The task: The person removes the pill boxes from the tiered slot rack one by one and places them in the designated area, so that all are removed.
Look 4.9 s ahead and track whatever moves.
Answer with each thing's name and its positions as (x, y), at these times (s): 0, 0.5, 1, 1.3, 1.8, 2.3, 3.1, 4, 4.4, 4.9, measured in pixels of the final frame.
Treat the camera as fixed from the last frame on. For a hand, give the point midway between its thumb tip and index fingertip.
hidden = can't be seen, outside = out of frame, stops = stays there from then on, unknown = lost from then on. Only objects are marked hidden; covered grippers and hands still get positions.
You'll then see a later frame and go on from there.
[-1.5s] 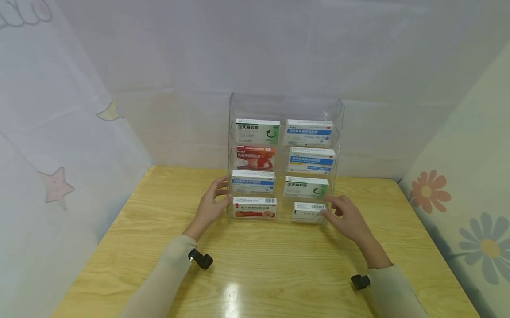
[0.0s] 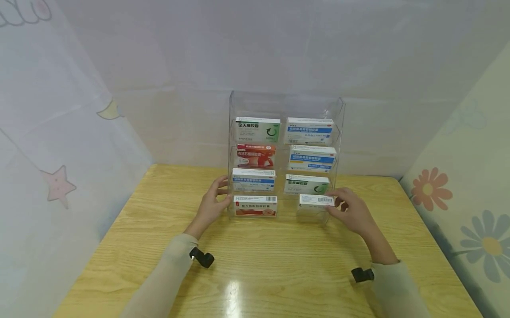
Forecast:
small white pill box: (316, 205) (319, 207) (317, 217) (318, 223) (317, 237) stops
right hand: (319, 202) (321, 201) (321, 208) (322, 214) (319, 225) (318, 225) (321, 222) (321, 219) (304, 217) (290, 210)

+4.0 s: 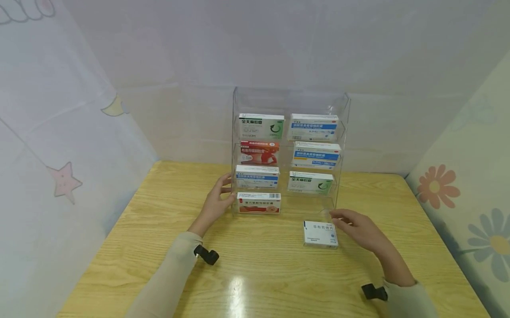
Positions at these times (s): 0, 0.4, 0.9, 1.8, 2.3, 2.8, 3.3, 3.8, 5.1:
red and white pill box: (259, 203) (259, 203) (259, 203) (259, 203) (259, 203) (256, 205) (259, 205) (265, 199) (261, 228)
left hand: (228, 184) (228, 184) (228, 185) (228, 185) (228, 183) (227, 173) stops
right hand: (325, 217) (308, 215) (293, 208) (278, 199) (273, 198) (267, 201) (270, 200) (278, 197) (273, 218)

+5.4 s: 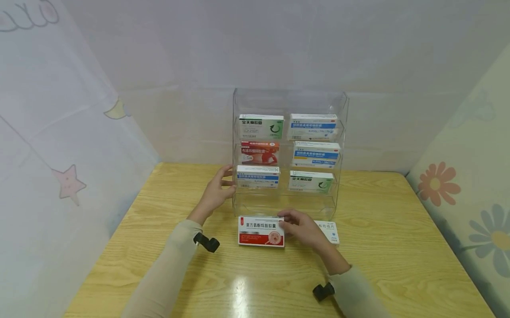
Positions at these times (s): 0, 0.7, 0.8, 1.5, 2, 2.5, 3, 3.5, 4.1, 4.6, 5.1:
right hand: (271, 221) (270, 221) (271, 221) (272, 220) (276, 215) (278, 198) (290, 186) (307, 177) (320, 175) stops

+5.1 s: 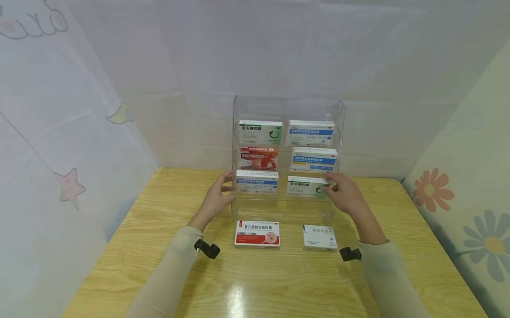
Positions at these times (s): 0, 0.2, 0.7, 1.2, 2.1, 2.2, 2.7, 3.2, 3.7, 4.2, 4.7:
green and white pill box: (308, 187) (308, 188) (308, 188) (309, 185) (307, 187) (305, 191) (294, 208) (285, 224) (278, 240) (271, 252) (266, 260)
right hand: (317, 181) (317, 183) (318, 182) (318, 178) (318, 184) (316, 186) (306, 204) (296, 218) (288, 229) (279, 239) (273, 246)

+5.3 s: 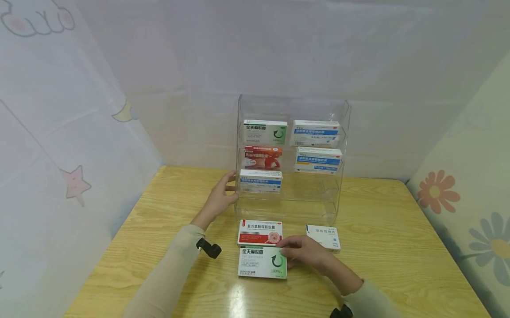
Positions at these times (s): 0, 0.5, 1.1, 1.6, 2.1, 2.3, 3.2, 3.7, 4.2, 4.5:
right hand: (272, 250) (270, 252) (276, 246) (281, 220) (283, 197) (281, 188) (275, 175) stops

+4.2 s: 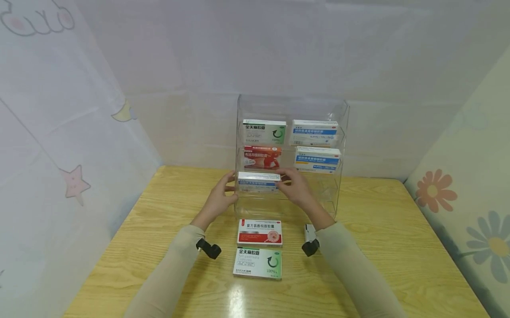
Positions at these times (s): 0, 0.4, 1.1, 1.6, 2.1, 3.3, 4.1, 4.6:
blue and white pill box: (259, 183) (262, 181) (275, 175) (282, 185) (287, 193) (304, 216) (318, 241) (326, 255)
right hand: (269, 178) (271, 176) (288, 170) (294, 176) (299, 183) (316, 205) (329, 226) (334, 237)

